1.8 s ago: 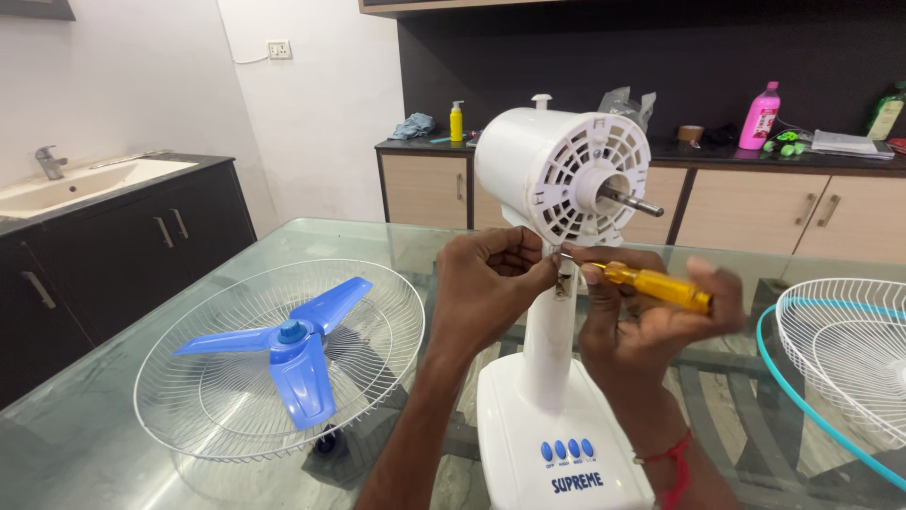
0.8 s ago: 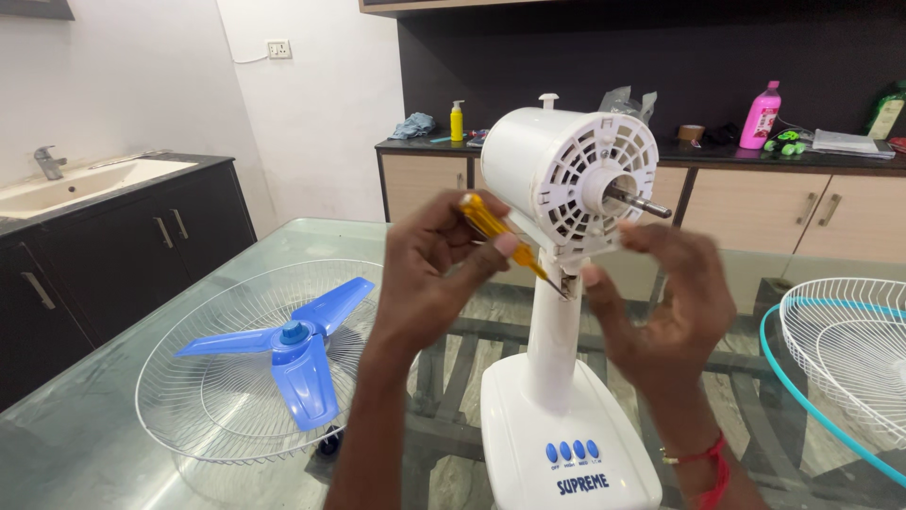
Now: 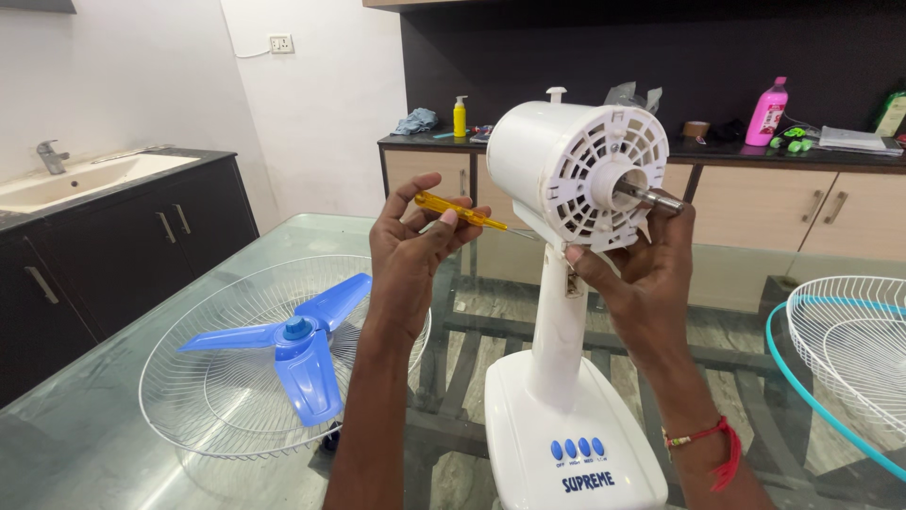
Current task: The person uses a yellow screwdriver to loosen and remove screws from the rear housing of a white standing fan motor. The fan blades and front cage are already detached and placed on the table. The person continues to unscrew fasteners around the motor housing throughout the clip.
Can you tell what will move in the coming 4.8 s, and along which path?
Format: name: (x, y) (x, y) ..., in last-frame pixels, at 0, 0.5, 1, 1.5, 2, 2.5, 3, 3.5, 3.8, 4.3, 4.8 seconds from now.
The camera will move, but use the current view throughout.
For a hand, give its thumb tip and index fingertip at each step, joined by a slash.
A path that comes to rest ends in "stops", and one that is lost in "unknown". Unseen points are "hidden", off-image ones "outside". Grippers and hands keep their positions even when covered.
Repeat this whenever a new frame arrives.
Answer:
yellow screwdriver: (476, 218) (487, 217) (485, 220) (489, 222) (489, 222) (496, 224) (506, 222) stops
left hand: (450, 213)/(442, 177) (466, 213)/(456, 182) (465, 216)/(455, 183) (471, 220)/(461, 186) (466, 211)/(463, 200) (477, 213)/(473, 201) (494, 211)/(475, 191) (498, 214)/(478, 198) (489, 214)/(471, 198) stops
right hand: (567, 253)/(636, 196) (577, 249)/(632, 203) (575, 249)/(634, 203) (575, 249)/(634, 204) (577, 248)/(637, 204) (577, 248)/(637, 205) (570, 257)/(659, 175) (573, 261)/(642, 143) (572, 260)/(650, 154) (572, 257)/(652, 156) (571, 257)/(645, 159)

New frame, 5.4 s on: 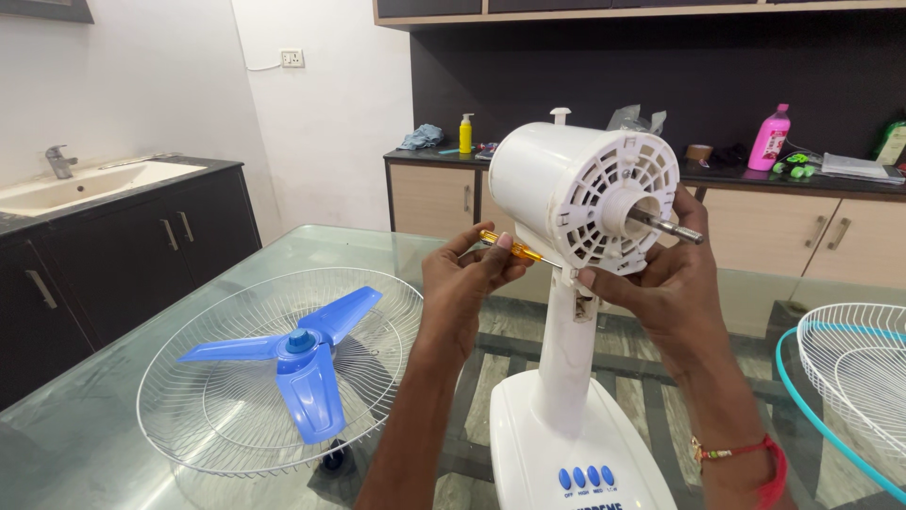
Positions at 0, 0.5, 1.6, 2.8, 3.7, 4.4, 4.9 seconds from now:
yellow screwdriver: (518, 249) (507, 245) (505, 245) (494, 232) (578, 261) (749, 253) (738, 248)
white table fan body with motor: (573, 264) (580, 266) (575, 262) (584, 263) (588, 258) (584, 268) (591, 268)
left hand: (506, 239)/(491, 226) (499, 230)/(470, 208) (495, 237)/(466, 213) (488, 226)/(451, 191) (596, 260)/(560, 203) (616, 280)/(536, 211) (584, 258)/(572, 225)
right hand: (582, 280)/(654, 185) (579, 280)/(661, 191) (576, 276)/(657, 198) (578, 266)/(660, 209) (608, 302)/(618, 273) (716, 271)/(699, 262) (699, 247)/(688, 240)

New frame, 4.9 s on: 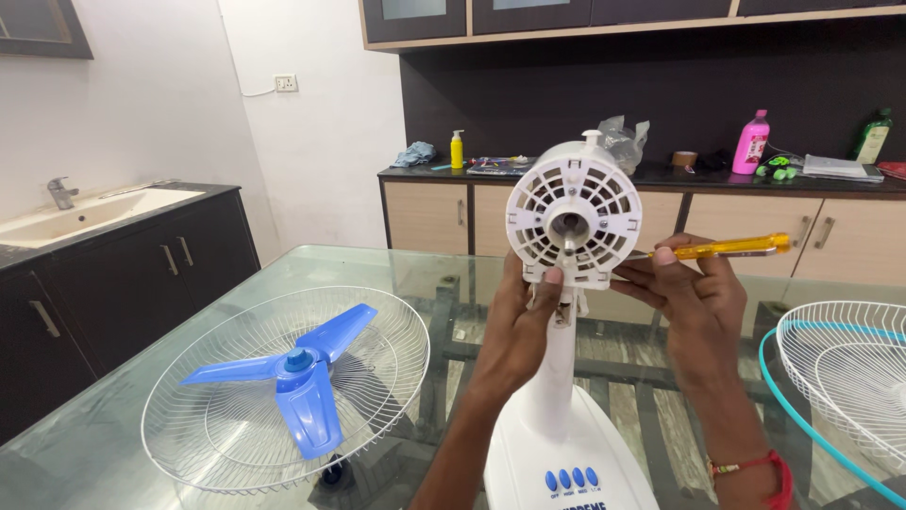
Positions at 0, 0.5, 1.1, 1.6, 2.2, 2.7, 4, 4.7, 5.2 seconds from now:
yellow screwdriver: (701, 251) (711, 252) (705, 272) (689, 316) (658, 339) (664, 342) (670, 330) (659, 350) (626, 356)
left hand: (556, 266)/(547, 235) (541, 264)/(554, 250) (601, 287)/(506, 214) (596, 293)/(520, 210) (586, 285)/(526, 212) (590, 283)/(528, 214) (598, 279)/(561, 208) (593, 284)/(567, 212) (589, 281)/(568, 210)
right hand: (664, 251)/(656, 245) (678, 260)/(661, 247) (675, 265)/(780, 232) (649, 294)/(770, 300) (616, 308)/(685, 337) (626, 309)/(702, 350) (657, 325)/(680, 319) (650, 328)/(645, 333) (622, 339)/(619, 333)

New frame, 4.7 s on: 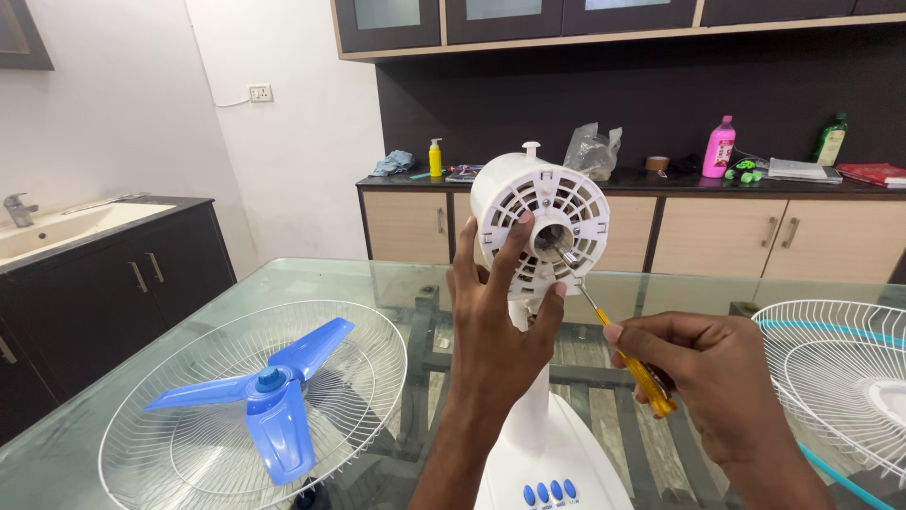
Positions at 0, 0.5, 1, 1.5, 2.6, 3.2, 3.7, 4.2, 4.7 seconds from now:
yellow screwdriver: (627, 356) (596, 362) (599, 362) (629, 347) (595, 356) (597, 362) (595, 360) (599, 333) (611, 327)
left hand: (560, 291)/(531, 221) (555, 289)/(531, 219) (557, 288)/(530, 219) (553, 288)/(535, 217) (543, 294)/(524, 218) (523, 290)/(520, 221) (514, 287)/(520, 220) (532, 275)/(520, 218) (519, 278)/(519, 219)
right hand: (618, 334)/(613, 338) (592, 345)/(589, 339) (592, 332)/(586, 334) (614, 318)/(605, 331) (580, 344)/(591, 326) (583, 328)/(584, 324) (578, 344)/(589, 336) (585, 337)/(595, 317) (603, 337)/(614, 310)

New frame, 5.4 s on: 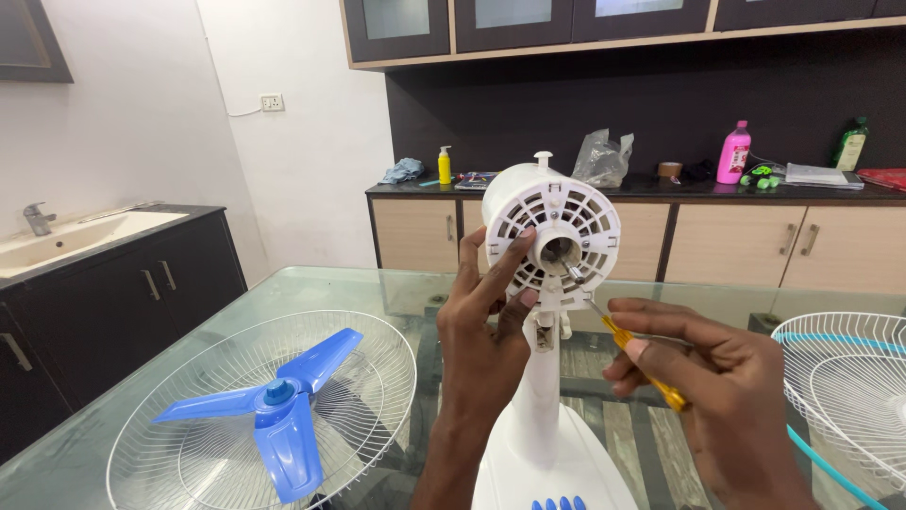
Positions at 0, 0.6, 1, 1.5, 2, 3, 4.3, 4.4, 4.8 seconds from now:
yellow screwdriver: (633, 350) (605, 378) (599, 377) (590, 375) (581, 387) (586, 430) (636, 318) (640, 329) (623, 309)
left hand: (535, 290)/(533, 229) (533, 296)/(534, 230) (525, 294)/(528, 229) (552, 303)/(529, 226) (571, 313)/(514, 230) (577, 312)/(472, 220) (544, 313)/(500, 228) (544, 315)/(499, 226) (541, 318)/(506, 229)
right hand: (636, 340)/(619, 312) (592, 363)/(598, 330) (584, 368)/(586, 330) (573, 371)/(580, 317) (568, 379)/(571, 314) (581, 381)/(576, 335) (643, 343)/(652, 325) (638, 353)/(637, 322) (642, 330)/(635, 302)

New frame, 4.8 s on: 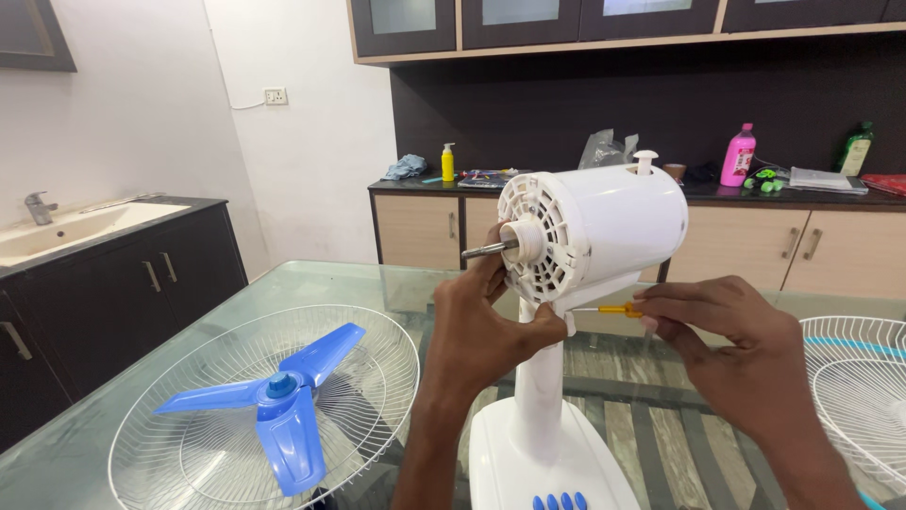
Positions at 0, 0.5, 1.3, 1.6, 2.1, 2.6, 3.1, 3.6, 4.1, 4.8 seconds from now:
yellow screwdriver: (631, 309) (634, 299) (626, 287) (625, 288) (621, 287) (606, 292) (616, 293) (638, 292) (627, 293) (661, 286)
left hand: (550, 317)/(516, 226) (549, 315)/(525, 253) (545, 315)/(525, 254) (546, 314)/(525, 255) (545, 313)/(522, 253) (542, 313)/(518, 251) (542, 311)/(517, 250) (537, 308)/(504, 239) (561, 318)/(543, 259) (592, 311)/(489, 214)
right hand: (650, 331)/(644, 302) (655, 306)/(646, 290) (645, 295)/(633, 278) (645, 295)/(634, 280) (639, 297)/(630, 280) (624, 299)/(614, 287) (647, 308)/(623, 286) (659, 301)/(644, 283) (636, 297)/(624, 281) (675, 294)/(668, 274)

